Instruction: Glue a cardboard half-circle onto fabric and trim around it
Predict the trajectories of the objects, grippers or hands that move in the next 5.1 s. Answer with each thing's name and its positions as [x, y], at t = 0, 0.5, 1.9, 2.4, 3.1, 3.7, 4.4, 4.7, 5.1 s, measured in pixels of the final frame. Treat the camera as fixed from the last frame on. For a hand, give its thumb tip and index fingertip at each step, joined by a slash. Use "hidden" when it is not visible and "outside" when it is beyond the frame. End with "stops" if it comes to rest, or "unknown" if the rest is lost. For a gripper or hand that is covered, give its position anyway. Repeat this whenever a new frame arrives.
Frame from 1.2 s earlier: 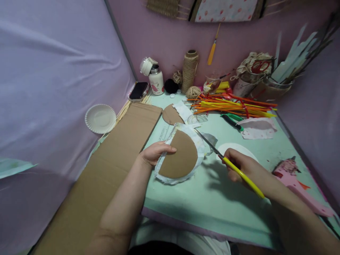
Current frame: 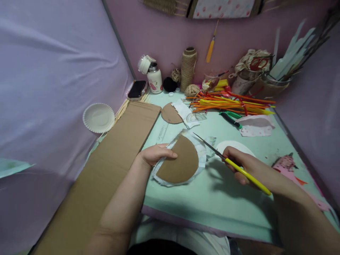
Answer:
cardboard half-circle on white fabric: [179, 159] [179, 159] [180, 162] [184, 156] [182, 124] [174, 124] [177, 125] [181, 127] [182, 127]
scissors with yellow and red handles: [229, 162] [229, 162] [228, 163] [230, 158] [225, 151] [219, 153] [220, 154] [222, 154] [223, 153]
left hand: [176, 157]/[180, 154] [176, 156]/[181, 153] [181, 159]/[184, 156] [178, 146]/[187, 142] [159, 122]/[166, 114] [165, 125]/[164, 117] [166, 126]/[167, 118] [170, 128]/[171, 119] [173, 129]/[173, 120]
right hand: [228, 175]/[231, 165] [230, 174]/[233, 166] [224, 174]/[232, 163] [223, 167]/[235, 161] [219, 153]/[222, 158] [216, 153]/[216, 161] [221, 159]/[215, 163] [222, 159]/[216, 161] [223, 158]/[217, 161]

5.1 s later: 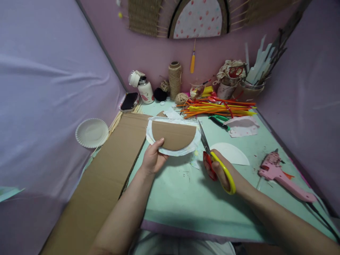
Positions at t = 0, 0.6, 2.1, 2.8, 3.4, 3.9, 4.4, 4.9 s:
cardboard half-circle on white fabric: [174, 135] [173, 135] [163, 139] stops
scissors with yellow and red handles: [213, 157] [213, 157] [209, 164] [209, 164] [209, 168] stops
left hand: [164, 138]/[164, 129] [164, 138]/[164, 129] [152, 138]/[154, 133] [150, 136]/[152, 130] unknown
right hand: [212, 162]/[209, 165] [211, 160]/[211, 164] [215, 176]/[208, 172] [201, 174]/[215, 170] [209, 181]/[211, 173] [205, 181]/[212, 174] [204, 179]/[213, 174] [206, 179]/[212, 172]

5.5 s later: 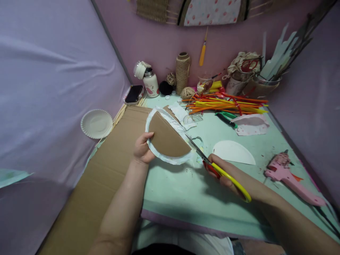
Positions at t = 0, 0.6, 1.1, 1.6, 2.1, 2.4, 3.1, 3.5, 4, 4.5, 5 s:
cardboard half-circle on white fabric: [168, 137] [172, 140] [172, 139] [173, 141] [174, 141] [175, 140] [179, 145] stops
left hand: [153, 134]/[161, 129] [158, 135]/[166, 131] [158, 134]/[164, 131] [160, 136]/[166, 133] [161, 136]/[168, 133] [161, 136]/[169, 130] [166, 139]/[173, 136] [167, 139]/[173, 135] [166, 139]/[174, 135] [168, 140]/[175, 136] [167, 138]/[175, 134]
right hand: [210, 179]/[213, 173] [220, 174]/[214, 173] [212, 170]/[214, 170] [207, 175]/[214, 170] [208, 172]/[216, 168] [206, 170]/[216, 167] [206, 171]/[213, 168] [206, 169]/[213, 167] [207, 172]/[212, 167] [207, 168]/[214, 168] [204, 169]/[215, 167]

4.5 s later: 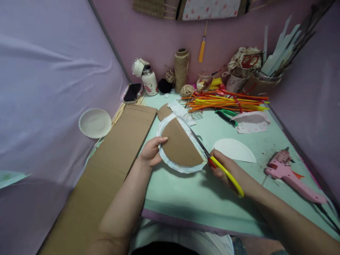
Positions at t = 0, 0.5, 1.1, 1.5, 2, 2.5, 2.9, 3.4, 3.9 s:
cardboard half-circle on white fabric: [180, 145] [179, 143] [182, 146] [184, 148] [184, 148] [187, 152] [187, 152] [189, 154] [188, 157]
left hand: [167, 139]/[175, 135] [166, 136]/[174, 132] [171, 139]/[178, 135] [173, 140]/[179, 137] [173, 140]/[180, 138] [177, 144]/[184, 141] [178, 144]/[185, 141] [178, 146]/[185, 143] [179, 151]/[186, 145]

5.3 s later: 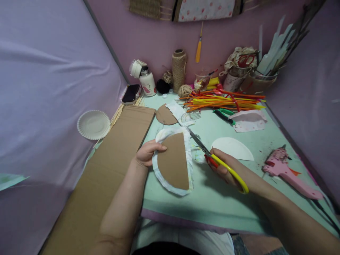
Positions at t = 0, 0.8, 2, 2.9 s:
scissors with yellow and red handles: [215, 159] [216, 160] [222, 160] [224, 162]
right hand: [211, 164]/[215, 166] [213, 167]/[217, 167] [219, 171]/[223, 165] [220, 174]/[228, 165]

